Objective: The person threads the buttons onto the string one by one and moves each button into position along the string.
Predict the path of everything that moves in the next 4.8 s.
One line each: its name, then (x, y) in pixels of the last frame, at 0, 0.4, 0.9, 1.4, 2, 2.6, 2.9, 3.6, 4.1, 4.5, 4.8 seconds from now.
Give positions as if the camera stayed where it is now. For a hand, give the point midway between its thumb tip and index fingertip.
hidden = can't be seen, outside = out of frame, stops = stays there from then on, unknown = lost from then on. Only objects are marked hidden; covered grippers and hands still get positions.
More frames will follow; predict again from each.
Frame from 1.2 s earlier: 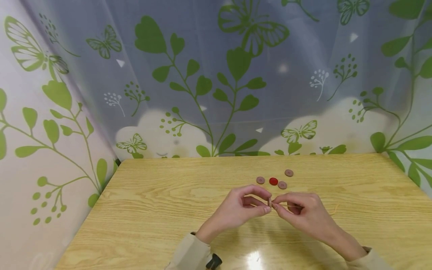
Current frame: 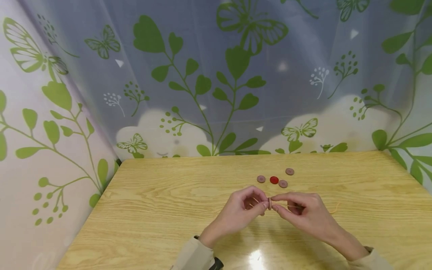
pinkish-brown button: (270, 203) (269, 204) (270, 205) (270, 205) (272, 205) (273, 206) (274, 207) (278, 210) (287, 213) (293, 213) (295, 212)
left hand: (265, 201) (265, 201) (266, 202) (266, 203) (259, 201) (255, 202) (254, 200) (251, 199) (249, 198) (246, 197) (244, 196)
right hand: (271, 203) (270, 203) (269, 204) (268, 204) (269, 203) (269, 203) (270, 204) (274, 207) (282, 210) (288, 211) (290, 210)

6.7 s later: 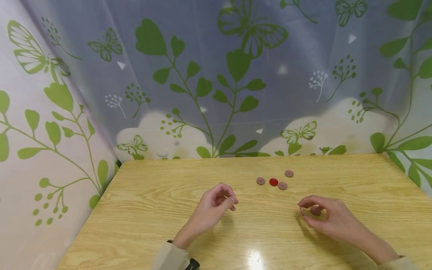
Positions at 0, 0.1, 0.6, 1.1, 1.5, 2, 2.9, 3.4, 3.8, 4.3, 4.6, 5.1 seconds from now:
yellow string: (277, 208) (277, 208) (277, 208) (276, 209) (276, 210) (278, 211) (277, 211) (265, 209) (262, 209) (262, 208) (267, 204) (269, 206)
left hand: (234, 195) (233, 195) (232, 195) (229, 194) (233, 196) (236, 196) (244, 198) (246, 198) (247, 199) (247, 200) stops
right hand: (297, 208) (297, 208) (298, 208) (299, 209) (295, 212) (294, 210) (276, 206) (263, 206) (256, 206) (253, 204) (256, 202) (258, 202)

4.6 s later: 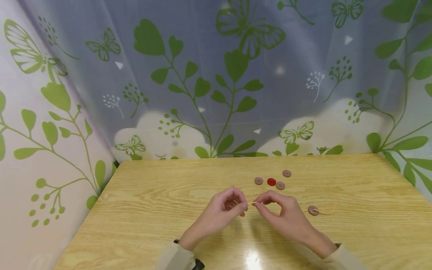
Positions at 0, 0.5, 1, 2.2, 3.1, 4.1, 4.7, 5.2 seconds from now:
yellow string: (265, 204) (267, 206) (269, 208) (297, 211) (307, 209) stops
left hand: (245, 202) (247, 203) (249, 203) (263, 197) (257, 179) (258, 179) (256, 180) (255, 176)
right hand: (254, 202) (256, 201) (256, 204) (282, 206) (290, 204) stops

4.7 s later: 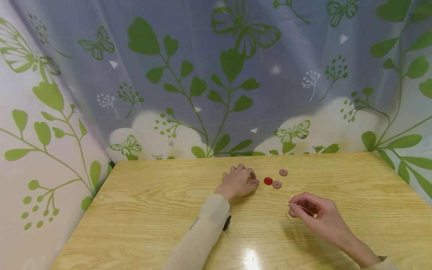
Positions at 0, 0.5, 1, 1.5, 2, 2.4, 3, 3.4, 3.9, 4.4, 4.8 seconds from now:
pinkish-brown button: (254, 182) (253, 178) (254, 174) (250, 175) (247, 180) (246, 185) (248, 192) (252, 198) (256, 200) (256, 202) (258, 202)
yellow string: (303, 208) (303, 208) (303, 208) (302, 208) (301, 208) (296, 208) (291, 206) (285, 206) (281, 208) stops
left hand: (253, 180) (252, 175) (254, 173) (250, 174) (248, 179) (246, 184) (248, 191) (251, 196) (253, 198) (255, 199) (257, 200)
right hand: (287, 203) (287, 203) (287, 203) (285, 203) (284, 202) (282, 199) (275, 199) (270, 200) (265, 202) stops

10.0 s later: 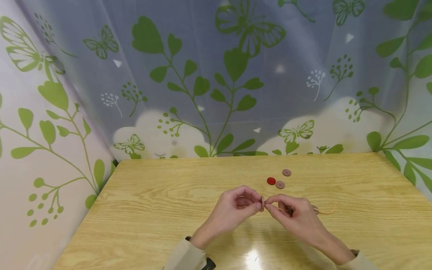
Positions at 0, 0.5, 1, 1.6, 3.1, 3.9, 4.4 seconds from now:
pinkish-brown button: (263, 203) (262, 203) (261, 203) (260, 205) (264, 207) (266, 210) (270, 213)
left hand: (259, 200) (259, 200) (257, 203) (256, 203) (242, 200) (237, 199) (235, 198)

